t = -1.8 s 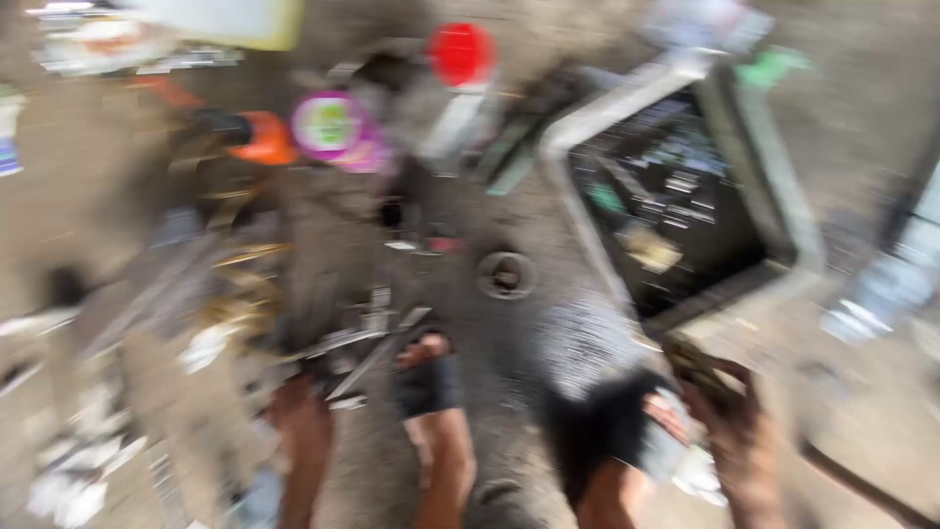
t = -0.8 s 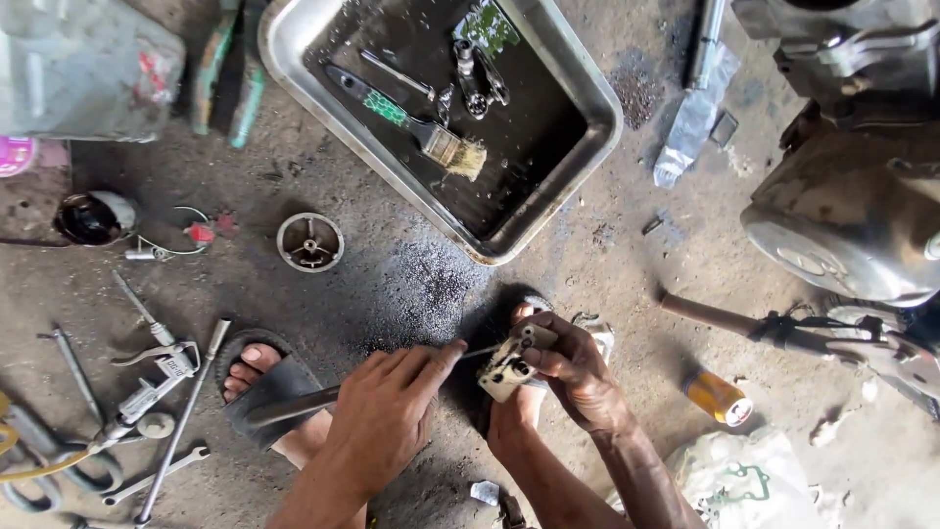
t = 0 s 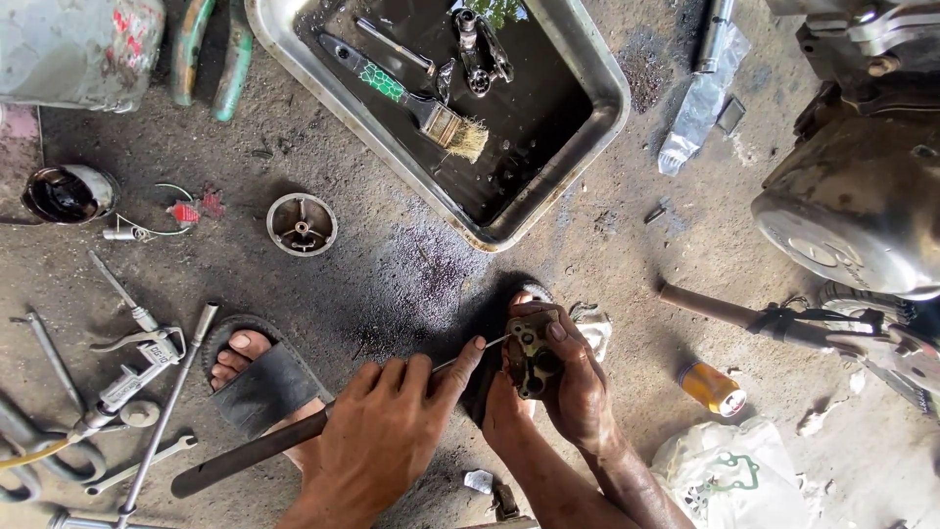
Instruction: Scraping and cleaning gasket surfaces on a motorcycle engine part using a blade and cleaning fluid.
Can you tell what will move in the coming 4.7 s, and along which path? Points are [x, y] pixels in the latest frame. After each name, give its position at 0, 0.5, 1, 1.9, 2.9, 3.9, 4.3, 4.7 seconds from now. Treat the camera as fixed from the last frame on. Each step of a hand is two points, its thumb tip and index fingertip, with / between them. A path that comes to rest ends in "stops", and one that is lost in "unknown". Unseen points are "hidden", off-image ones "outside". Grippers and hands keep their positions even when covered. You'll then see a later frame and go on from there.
long knife with dark handle: [341, 414] [352, 426] [355, 428] [358, 429] [362, 441] [360, 420] [382, 409] [388, 405]
left hand: [428, 398]/[470, 340] [445, 414]/[481, 358] [448, 413]/[479, 357] [438, 420]/[485, 369] [442, 434]/[490, 386] [449, 384]/[476, 338] [457, 366]/[486, 336] [460, 362]/[484, 335]
right hand: [553, 333]/[515, 313] [550, 327]/[510, 317] [549, 316]/[510, 309] [543, 335]/[507, 325] [555, 327]/[521, 306] [554, 323]/[516, 307] [502, 355]/[501, 346] [540, 328]/[507, 319]

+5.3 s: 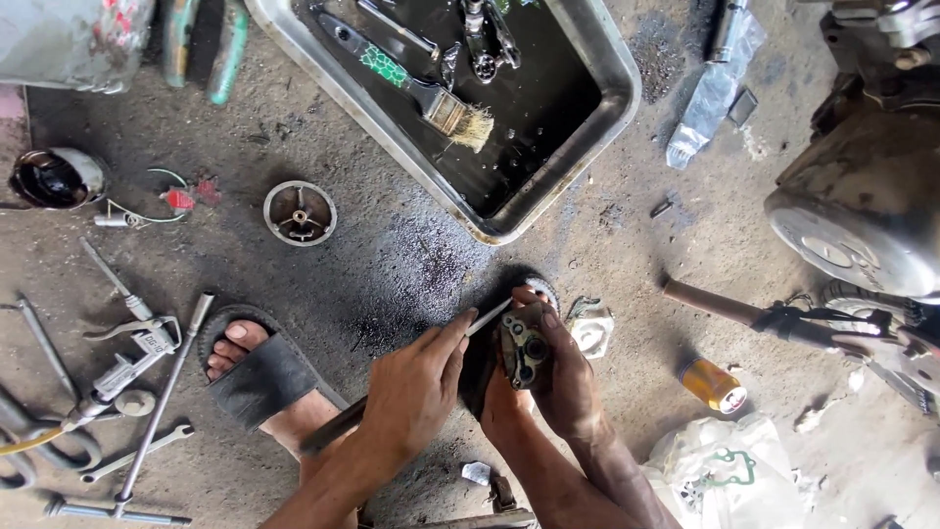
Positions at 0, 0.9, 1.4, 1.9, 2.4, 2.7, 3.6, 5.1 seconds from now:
small metal engine part with gasket face: [524, 347] [536, 357] [542, 362] [540, 355] [537, 311] [545, 316] [536, 324] [541, 351]
long knife with dark handle: [407, 376] [472, 388] [486, 387] [489, 393] [451, 390] [463, 406] [465, 404] [481, 418]
left hand: [463, 345]/[468, 310] [487, 379]/[505, 337] [509, 390]/[512, 336] [506, 399]/[503, 397] [480, 369]/[495, 324] [520, 405]/[529, 340] [521, 398]/[534, 349] [531, 419]/[515, 324]
right hand: [547, 321]/[517, 297] [496, 401]/[531, 318] [488, 400]/[542, 333] [493, 381]/[526, 328] [572, 297]/[534, 258] [583, 295]/[500, 292] [568, 302]/[495, 307] [567, 298]/[487, 311]

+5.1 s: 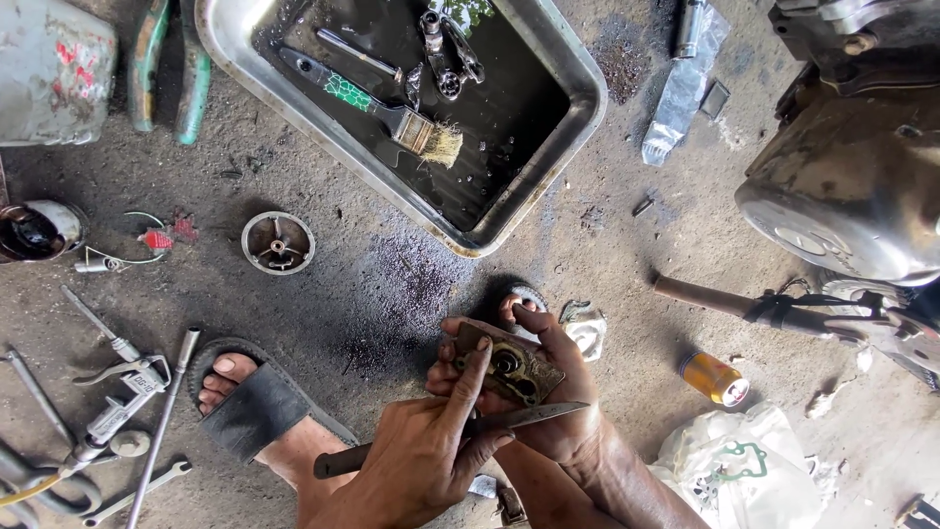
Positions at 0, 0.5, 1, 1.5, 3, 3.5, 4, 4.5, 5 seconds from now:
long knife with dark handle: [452, 436] [470, 437] [468, 450] [473, 452] [478, 426] [478, 431] [475, 439] [459, 435] [462, 441]
left hand: [503, 433]/[480, 340] [501, 438]/[486, 338] [508, 445]/[488, 345] [512, 447]/[499, 349] [510, 429]/[510, 341] [515, 435]/[510, 344] [518, 431]/[514, 341] [505, 428]/[508, 339] [510, 439]/[491, 332]
right hand: [529, 310]/[452, 329] [517, 316]/[451, 325] [523, 312]/[443, 325] [534, 315]/[451, 324] [543, 325]/[484, 313] [548, 328]/[466, 308] [552, 330]/[482, 307] [541, 325]/[471, 306] [533, 320]/[456, 308]

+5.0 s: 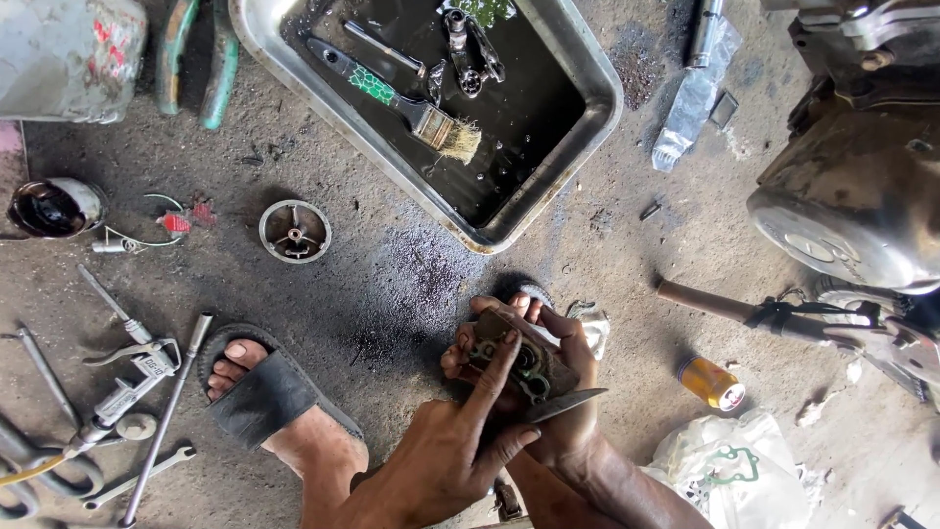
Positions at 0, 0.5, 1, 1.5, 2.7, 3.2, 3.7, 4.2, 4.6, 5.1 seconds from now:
small metal engine part with gasket face: [519, 357] [520, 358] [527, 362] [528, 366] [519, 349] [532, 369] [530, 359] [521, 337] [508, 357] [514, 363]
long knife with dark handle: [479, 436] [471, 423] [470, 427] [465, 424] [469, 408] [474, 424] [481, 405] [448, 382] [447, 412] [451, 413]
left hand: [527, 436]/[511, 330] [514, 416]/[517, 331] [527, 419]/[522, 336] [515, 420]/[522, 347] [506, 397]/[503, 314] [518, 424]/[531, 355] [517, 410]/[526, 341] [488, 373]/[480, 320] [499, 405]/[492, 320] [501, 412]/[499, 329]
right hand: [553, 319]/[477, 305] [547, 318]/[476, 308] [555, 321]/[488, 309] [550, 323]/[475, 320] [546, 312]/[473, 293] [569, 331]/[487, 319] [567, 333]/[487, 299] [554, 303]/[485, 277] [544, 308]/[457, 306] [541, 313]/[463, 318]

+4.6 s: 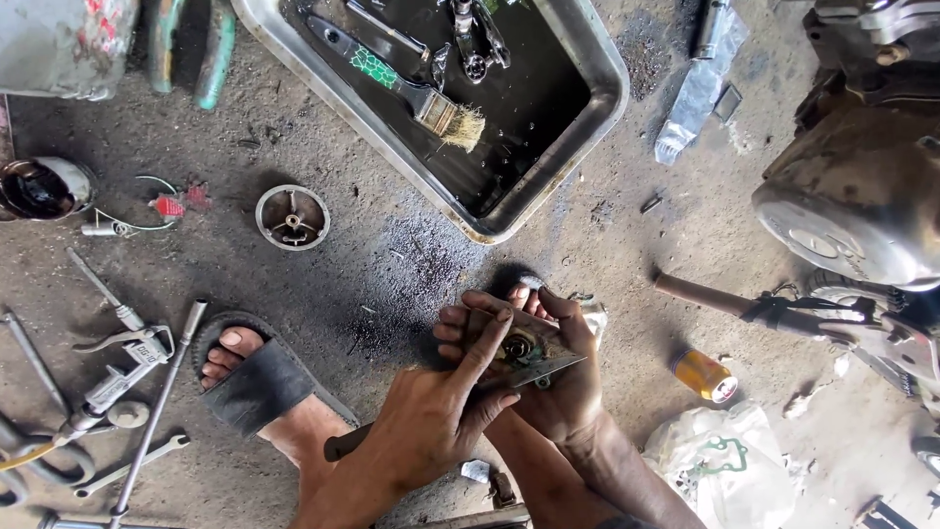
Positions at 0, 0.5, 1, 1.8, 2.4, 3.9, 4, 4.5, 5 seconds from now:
small metal engine part with gasket face: [519, 348] [524, 354] [520, 354] [530, 362] [529, 360] [529, 342] [527, 339] [514, 327] [528, 325]
long knife with dark handle: [455, 403] [460, 404] [461, 396] [459, 411] [458, 409] [481, 398] [482, 394] [477, 384] [485, 396]
left hand: [508, 396]/[503, 311] [510, 403]/[511, 320] [509, 392]/[506, 319] [511, 409]/[515, 322] [511, 405]/[513, 321] [520, 383]/[519, 311] [520, 380]/[521, 316] [511, 367]/[528, 313] [518, 393]/[489, 307]
right hand: [555, 300]/[467, 295] [552, 305]/[473, 308] [551, 309]/[473, 309] [552, 314]/[474, 322] [555, 314]/[479, 323] [565, 327]/[504, 281] [551, 326]/[506, 277] [546, 312]/[491, 270] [574, 280]/[526, 280]

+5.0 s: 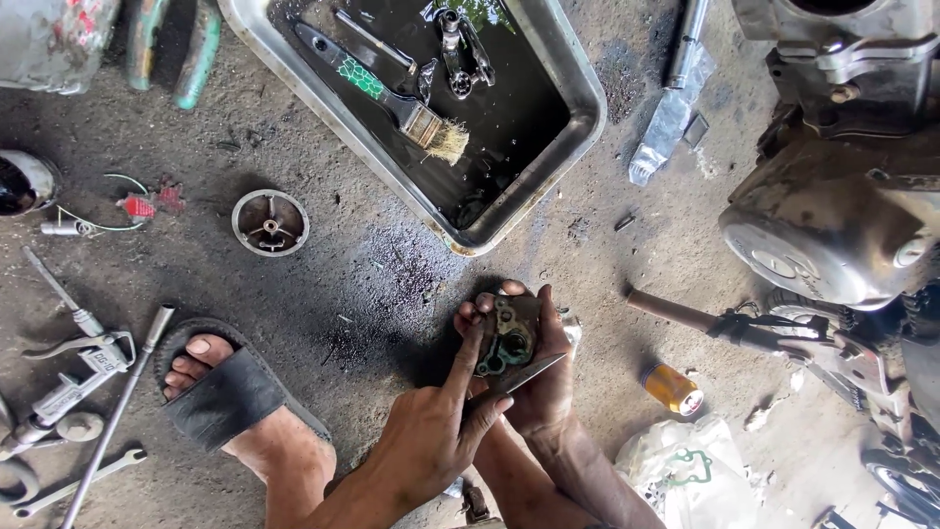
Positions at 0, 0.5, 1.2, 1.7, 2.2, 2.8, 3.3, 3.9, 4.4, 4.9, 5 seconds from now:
small metal engine part with gasket face: [510, 335] [524, 343] [519, 322] [524, 333] [542, 347] [537, 337] [533, 331] [539, 340] [536, 329] [526, 331] [524, 334]
long knife with dark handle: [467, 406] [473, 406] [455, 391] [466, 398] [478, 406] [460, 401] [459, 407] [452, 411] [443, 392] [445, 405] [442, 406]
left hand: [499, 403]/[472, 317] [507, 403]/[490, 329] [503, 373]/[505, 318] [506, 390]/[496, 308] [512, 412]/[521, 346] [510, 393]/[514, 340] [512, 399]/[495, 304] [508, 406]/[511, 332] [504, 386]/[515, 331] [504, 394]/[504, 320] [501, 395]/[504, 322]
right hand: [554, 291]/[509, 291] [569, 303]/[527, 298] [585, 308]/[536, 262] [571, 296]/[504, 277] [590, 310]/[528, 328] [582, 318]/[519, 311] [569, 297]/[532, 287] [581, 300]/[523, 317] [579, 303]/[522, 304] [566, 291]/[503, 282] [566, 289]/[500, 288]

